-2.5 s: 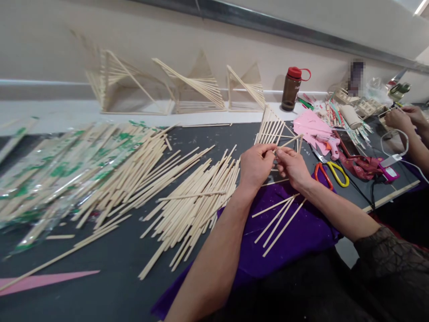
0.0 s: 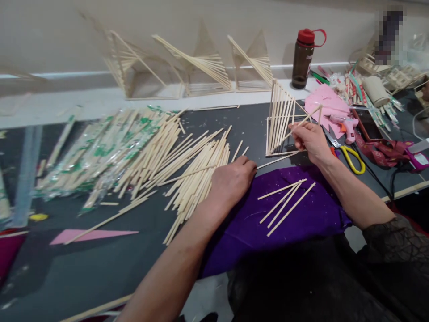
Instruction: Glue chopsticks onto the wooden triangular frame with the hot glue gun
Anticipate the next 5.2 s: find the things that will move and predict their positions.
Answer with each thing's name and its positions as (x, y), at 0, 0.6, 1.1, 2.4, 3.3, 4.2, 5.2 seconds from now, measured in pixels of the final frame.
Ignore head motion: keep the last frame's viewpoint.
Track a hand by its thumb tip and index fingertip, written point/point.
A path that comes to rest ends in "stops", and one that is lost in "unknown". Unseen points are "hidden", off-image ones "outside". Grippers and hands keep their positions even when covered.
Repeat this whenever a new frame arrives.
wooden triangular chopstick frame: (285, 123) (285, 123) (286, 123) (280, 128) (278, 127) stops
wooden chopstick: (276, 160) (229, 172) stops
left hand: (254, 169)/(252, 171) (218, 165)/(216, 159) (287, 122)/(283, 126) (289, 137)/(282, 136) (279, 103)/(274, 103) (278, 109)/(278, 107) (279, 110)/(279, 108)
right hand: (290, 127)/(292, 130) (290, 129)/(292, 131) (290, 132)/(290, 134) (295, 135)/(290, 136) (295, 138)/(291, 140) (296, 137)/(295, 142) (289, 139)/(287, 142)

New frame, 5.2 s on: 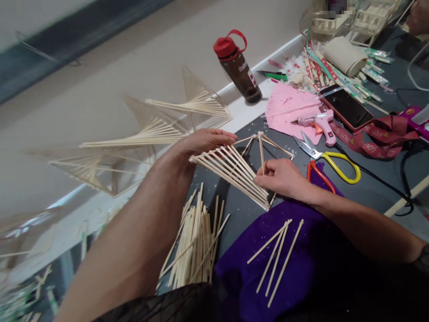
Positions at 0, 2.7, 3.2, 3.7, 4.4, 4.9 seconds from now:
right hand: (257, 180)/(259, 181) (263, 176)/(263, 180) stops

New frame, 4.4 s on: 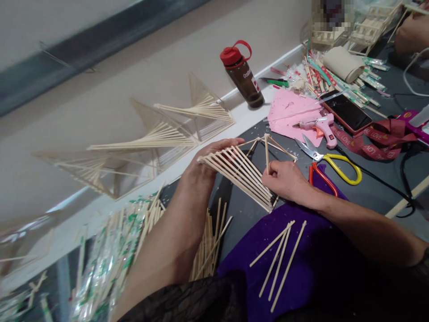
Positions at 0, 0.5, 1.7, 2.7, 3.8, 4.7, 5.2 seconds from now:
wooden chopstick: (267, 157) (267, 154) (272, 152) (273, 155) (265, 167) (271, 158) (271, 158)
left hand: (239, 144)/(244, 143) (191, 144)/(201, 151) (265, 170)/(266, 170) stops
right hand: (267, 176)/(267, 182) (266, 175)/(267, 181) (263, 171)/(272, 178) (290, 153)/(302, 165) (266, 194)/(269, 189) (294, 189)/(296, 195) unknown

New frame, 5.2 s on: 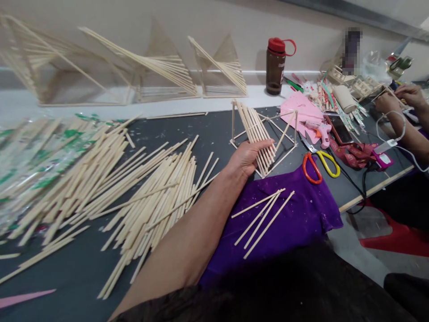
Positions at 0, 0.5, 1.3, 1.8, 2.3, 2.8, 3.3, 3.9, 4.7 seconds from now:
pink hot glue gun: (321, 130) (321, 130) (321, 130) (321, 131) (334, 116) (353, 113) (318, 154) (325, 147) (327, 151)

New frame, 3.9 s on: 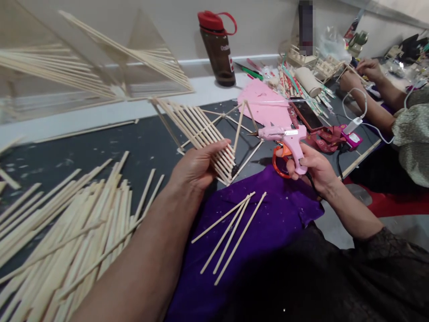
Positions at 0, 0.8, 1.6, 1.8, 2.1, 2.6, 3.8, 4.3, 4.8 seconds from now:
pink hot glue gun: (287, 140) (289, 144) (277, 158) (274, 157) (272, 155) (270, 154) (270, 156) (270, 154) (270, 152)
right hand: (298, 164)/(283, 151) (303, 172)/(283, 154) (278, 175)/(274, 172) (273, 172)/(270, 169) (272, 170)/(269, 168) (270, 170)/(268, 168) (271, 173)/(275, 180) unknown

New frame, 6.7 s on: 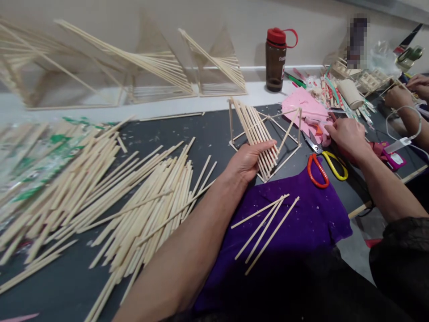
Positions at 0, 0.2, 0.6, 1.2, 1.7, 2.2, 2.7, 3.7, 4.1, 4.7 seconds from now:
left hand: (277, 144)/(275, 142) (277, 144)/(274, 143) (280, 143)/(273, 144) (279, 144)/(274, 146) (278, 144)/(273, 146) (279, 144)/(275, 145) (278, 144)/(274, 145) (277, 143)/(276, 143) (276, 145)/(275, 144) (256, 136)/(258, 140)
right hand: (327, 127)/(332, 133) (307, 143)/(308, 147) (278, 157)/(278, 158) (278, 154)/(280, 158) (277, 154)/(279, 160) (278, 156)/(277, 157) (278, 155)/(278, 159) (283, 150)/(279, 155) (284, 152)/(281, 157) outside

